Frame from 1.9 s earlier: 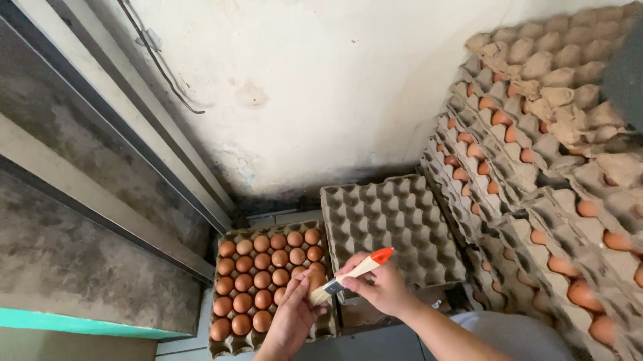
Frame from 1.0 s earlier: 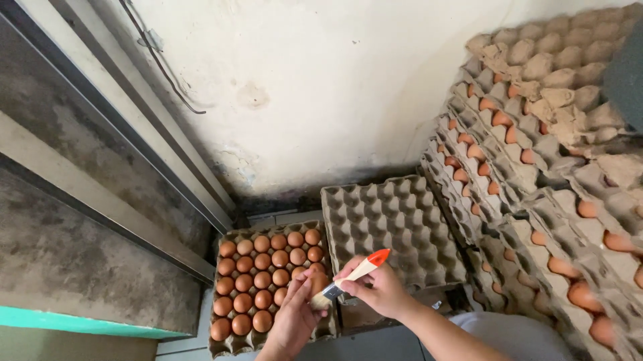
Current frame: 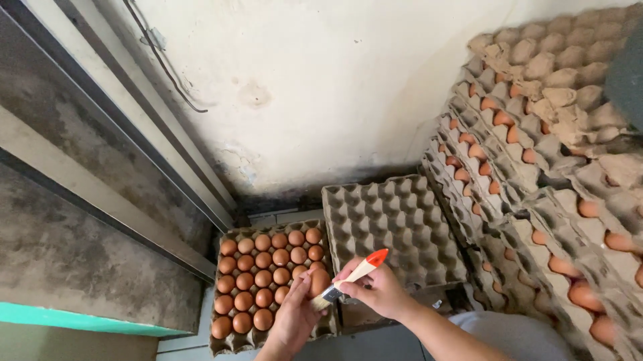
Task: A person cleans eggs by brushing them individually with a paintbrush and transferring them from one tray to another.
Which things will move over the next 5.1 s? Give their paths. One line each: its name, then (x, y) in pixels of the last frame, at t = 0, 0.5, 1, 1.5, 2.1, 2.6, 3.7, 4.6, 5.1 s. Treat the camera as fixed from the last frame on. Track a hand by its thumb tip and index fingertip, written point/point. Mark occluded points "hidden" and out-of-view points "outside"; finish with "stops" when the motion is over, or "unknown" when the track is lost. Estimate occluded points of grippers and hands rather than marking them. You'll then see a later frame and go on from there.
paintbrush with orange-tipped wooden handle: (351, 278) (365, 253) (355, 272) (369, 248) (352, 274) (371, 249) (371, 254) (370, 249) (354, 273)
right hand: (341, 285)/(341, 281) (357, 258)/(355, 254) (349, 274)/(349, 271) (361, 253)/(362, 248) (344, 278)/(343, 275) (362, 253)/(361, 249) (361, 259)/(361, 254) (361, 254)/(361, 248) (346, 277)/(343, 274)

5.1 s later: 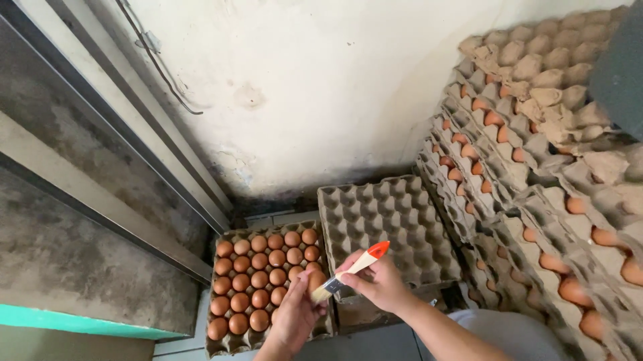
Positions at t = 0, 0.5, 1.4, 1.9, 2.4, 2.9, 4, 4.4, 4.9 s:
paintbrush with orange-tipped wooden handle: (350, 272) (367, 251) (367, 247) (349, 274) (364, 250) (349, 273) (358, 261) (367, 254) (358, 260)
right hand: (341, 275)/(339, 273) (358, 256)/(358, 251) (356, 252)/(357, 247) (339, 279)/(338, 275) (354, 255)/(353, 250) (341, 277)/(340, 274) (348, 266)/(348, 262) (359, 257)/(360, 253) (349, 265)/(348, 261)

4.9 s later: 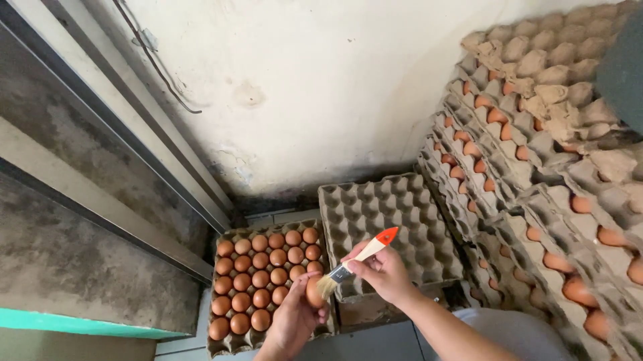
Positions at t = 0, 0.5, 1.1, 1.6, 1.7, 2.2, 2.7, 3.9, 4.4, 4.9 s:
paintbrush with orange-tipped wooden handle: (359, 260) (361, 259) (365, 249) (351, 271) (351, 269) (371, 246) (353, 268) (362, 253) (354, 271) (368, 249)
right hand: (349, 265)/(348, 261) (353, 263)/(354, 258) (357, 254)/(357, 248) (343, 275)/(344, 271) (343, 274)/(342, 270) (362, 250)/(363, 245) (345, 273)/(343, 269) (355, 258)/(355, 253) (347, 275)/(346, 270) (359, 254)/(360, 249)

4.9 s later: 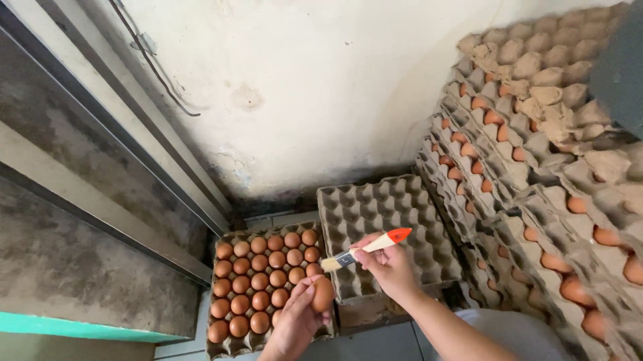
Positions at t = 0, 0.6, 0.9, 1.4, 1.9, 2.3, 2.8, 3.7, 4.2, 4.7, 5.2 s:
paintbrush with orange-tipped wooden handle: (366, 250) (358, 261) (371, 245) (351, 270) (369, 246) (358, 257) (356, 265) (347, 275) (369, 244) (360, 252) (353, 267)
brown egg: (321, 294) (319, 291) (318, 289) (315, 286) (316, 287) (315, 289) (308, 286) (316, 285) (321, 291) (320, 292) (319, 286)
left hand: (312, 283)/(319, 278) (310, 284)/(318, 277) (307, 282)/(315, 274) (305, 280)/(313, 277) (304, 280)/(312, 273) (305, 282)/(309, 277) (300, 280)/(306, 268) (308, 284)/(314, 273) (315, 287)/(320, 272) stops
right hand: (357, 255)/(358, 250) (351, 265)/(350, 261) (363, 250)/(364, 244) (343, 273)/(341, 270) (361, 250)/(362, 244) (351, 262)/(350, 257) (349, 270)/(348, 267) (340, 279)/(339, 275) (360, 248)/(361, 243) (353, 258)/(353, 252) (345, 270)/(343, 268)

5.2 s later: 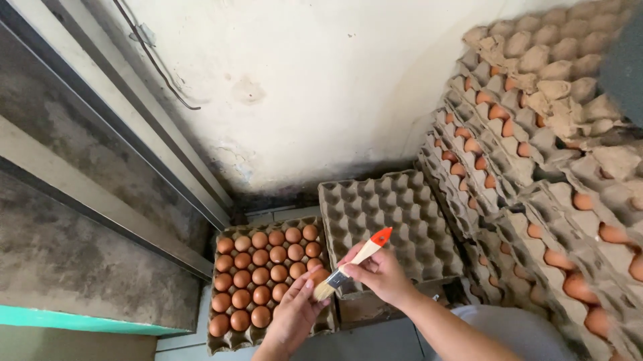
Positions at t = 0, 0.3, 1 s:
paintbrush with orange-tipped wooden handle: (354, 263) (370, 239) (368, 244)
left hand: (312, 280)/(320, 267) (320, 285)/(325, 270) (333, 295)/(324, 272)
right hand: (346, 267)/(344, 264) (361, 244)/(361, 240) (361, 247)/(360, 244)

